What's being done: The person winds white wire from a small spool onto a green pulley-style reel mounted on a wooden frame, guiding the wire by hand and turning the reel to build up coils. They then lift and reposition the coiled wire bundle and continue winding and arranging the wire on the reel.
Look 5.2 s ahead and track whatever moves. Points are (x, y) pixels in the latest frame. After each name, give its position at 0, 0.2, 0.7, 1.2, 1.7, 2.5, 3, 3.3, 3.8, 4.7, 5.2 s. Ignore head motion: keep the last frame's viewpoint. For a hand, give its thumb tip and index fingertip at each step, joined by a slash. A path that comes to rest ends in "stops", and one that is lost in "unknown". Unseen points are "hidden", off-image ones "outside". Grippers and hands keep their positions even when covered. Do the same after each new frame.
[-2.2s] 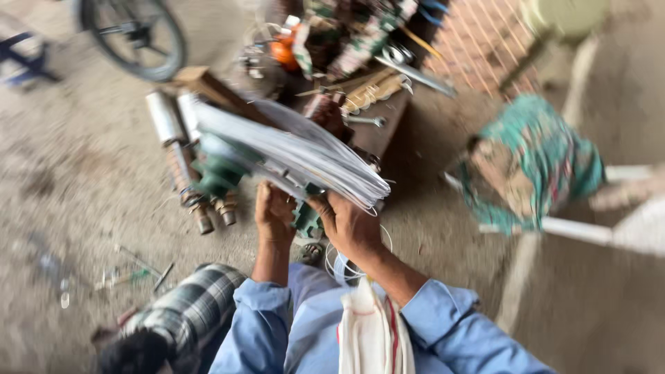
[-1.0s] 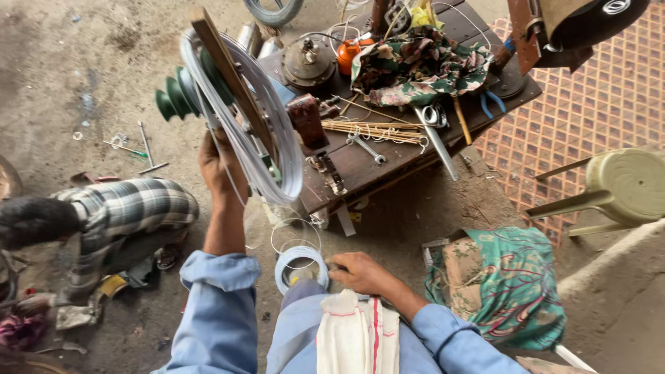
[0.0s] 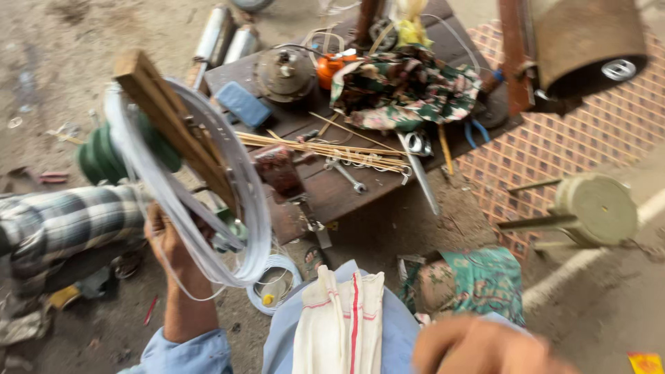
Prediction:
green stepped reel on wooden frame with white wire coils: (171, 161) (177, 167) (164, 181) (174, 183) (167, 182) (174, 183) (193, 162) (200, 152) (203, 162) (203, 149) (199, 155)
dark green floral cloth: (405, 90) (405, 90) (407, 89) (410, 83) (411, 87) (408, 89) (371, 84) (345, 97) (353, 125) stops
short piece of white tie string: hidden hidden hidden hidden hidden hidden (350, 101) (329, 109) (264, 209) (280, 224) (219, 223)
left hand: (166, 204)/(182, 206) (174, 209)/(184, 208) (166, 220)/(175, 220) (160, 219)/(184, 216) (164, 213)/(185, 215) (168, 212)/(180, 206) (183, 212)/(179, 205) (203, 220)/(196, 215) (227, 237)/(226, 223) (225, 230)/(228, 222) (217, 231)/(210, 218)
right hand: (509, 357)/(509, 354) (393, 178)/(392, 164) (357, 146)/(355, 130) (395, 106)/(398, 100) (360, 140)/(357, 133) (355, 142)/(358, 139) (359, 102)/(359, 96) (340, 111)/(341, 99) (292, 205)/(295, 203) (320, 218)/(308, 209) (254, 236)/(257, 232)

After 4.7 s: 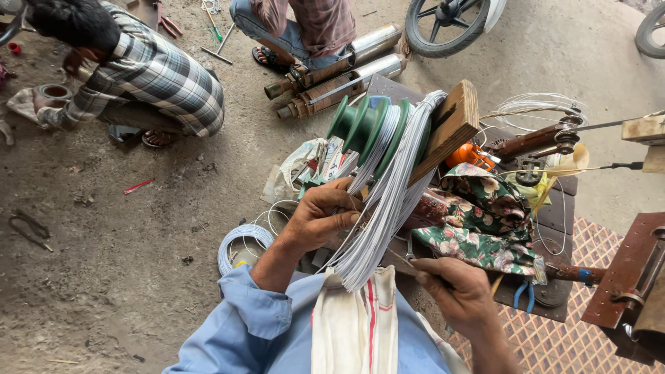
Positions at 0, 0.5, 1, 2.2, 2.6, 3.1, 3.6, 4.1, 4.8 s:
green stepped reel on wooden frame with white wire coils: (400, 156) (401, 160) (406, 161) (408, 155) (405, 154) (391, 178) (393, 171) (396, 174) (406, 167)
short piece of white tie string: (393, 252) (360, 214) (355, 182) hidden hidden hidden hidden hidden hidden
left hand: (358, 223)/(361, 218) (356, 220)/(355, 205) (346, 186)/(367, 176) (351, 204)/(369, 188) (350, 206)/(355, 182) (346, 212)/(349, 192) (341, 193)/(354, 186) (341, 193)/(341, 178) (345, 196)/(360, 194)
right hand: (419, 273)/(415, 258) (376, 248)/(382, 248) (368, 234)/(375, 227) (367, 218)/(372, 212) (368, 226)/(373, 217) (351, 242)/(353, 221) (353, 233)/(360, 220) (357, 236)/(360, 225) (356, 230)/(364, 215)

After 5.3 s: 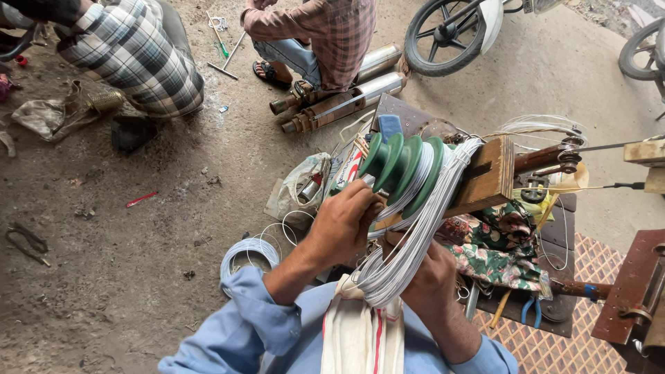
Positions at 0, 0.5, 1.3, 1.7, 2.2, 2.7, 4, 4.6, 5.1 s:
short piece of white tie string: hidden hidden (371, 220) (368, 214) (362, 213) (361, 211) (368, 215) hidden hidden
left hand: (377, 208)/(375, 205) (372, 217)/(373, 210) (370, 224)/(367, 220) (367, 209)/(366, 221) (366, 202)/(364, 218) (354, 222)/(371, 208) (362, 228)/(366, 206) stops
right hand: (385, 252)/(390, 238) (389, 249)/(395, 235) (404, 284)/(392, 237) (389, 272)/(382, 234) (368, 280)/(383, 224) (368, 283)/(382, 224) (365, 259)/(381, 218) (365, 266)/(374, 230) (362, 265)/(377, 218)

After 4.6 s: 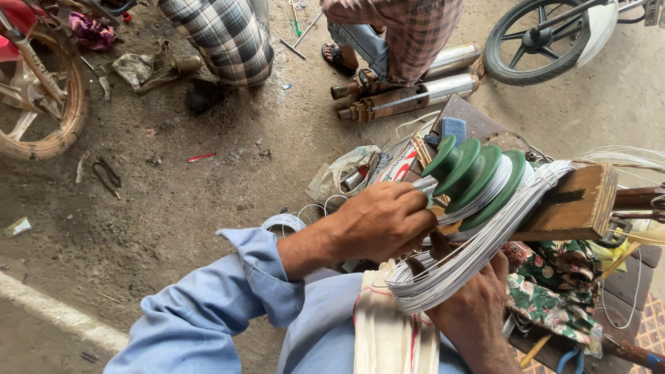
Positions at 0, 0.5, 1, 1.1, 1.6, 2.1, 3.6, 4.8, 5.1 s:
green stepped reel on wooden frame with white wire coils: (506, 199) (505, 200) (502, 202) (502, 201) (504, 203) (484, 203) (442, 217) (495, 209) (502, 211)
large steel scissors: hidden hidden hidden hidden hidden hidden (536, 373) (461, 335) (450, 306)
short piece of white tie string: hidden hidden (418, 221) (419, 223) (427, 226) hidden hidden (412, 234) (409, 236)
left hand: (418, 238)/(424, 219) (417, 233)/(422, 215) (418, 220)/(412, 230) (423, 217)/(419, 233) (413, 235)/(423, 216) (397, 216)/(397, 213) (337, 226)/(350, 230) (395, 244)/(410, 239) (400, 250)/(400, 257)
right hand: (409, 272)/(427, 238) (406, 271)/(433, 226) (409, 273)/(435, 229) (414, 269)/(437, 228) (420, 264)/(438, 231) (495, 303)/(509, 293) outside outside outside/(458, 360)

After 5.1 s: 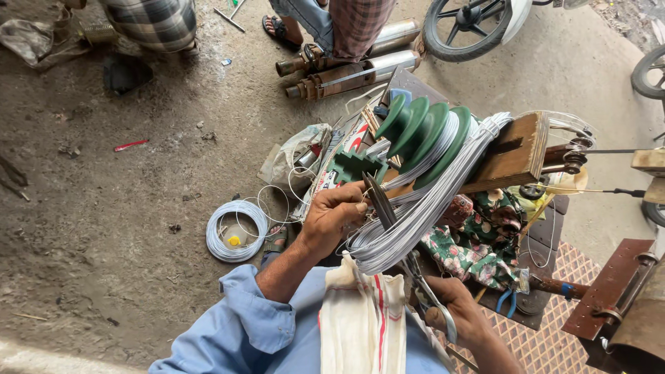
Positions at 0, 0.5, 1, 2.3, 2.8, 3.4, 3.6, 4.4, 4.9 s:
green stepped reel on wooden frame with white wire coils: (452, 161) (452, 161) (444, 154) (457, 162) (449, 154) (432, 159) (422, 163) (442, 162) (446, 161)
large steel scissors: (407, 258) (400, 261) (433, 303) (471, 262) (471, 262) (471, 262) (471, 262) hidden hidden
short piece of white tie string: (367, 195) (364, 199) (366, 193) (372, 210) (378, 206) (424, 203) (404, 204) hidden hidden
left hand: (359, 209)/(360, 216) (353, 210)/(358, 214) (342, 206)/(356, 207) (364, 227)/(376, 220) (372, 223)/(381, 216) (377, 198)/(383, 190) (368, 199)/(382, 186) (377, 206)/(397, 192) (377, 206)/(403, 192)
right hand: (432, 316)/(417, 306) (399, 312)/(402, 305) (432, 349)/(444, 345) (368, 233)/(375, 213) (391, 236)/(391, 227) (436, 213)/(436, 213) (428, 211)/(432, 212) (432, 206)/(433, 204) (434, 206)/(434, 203)

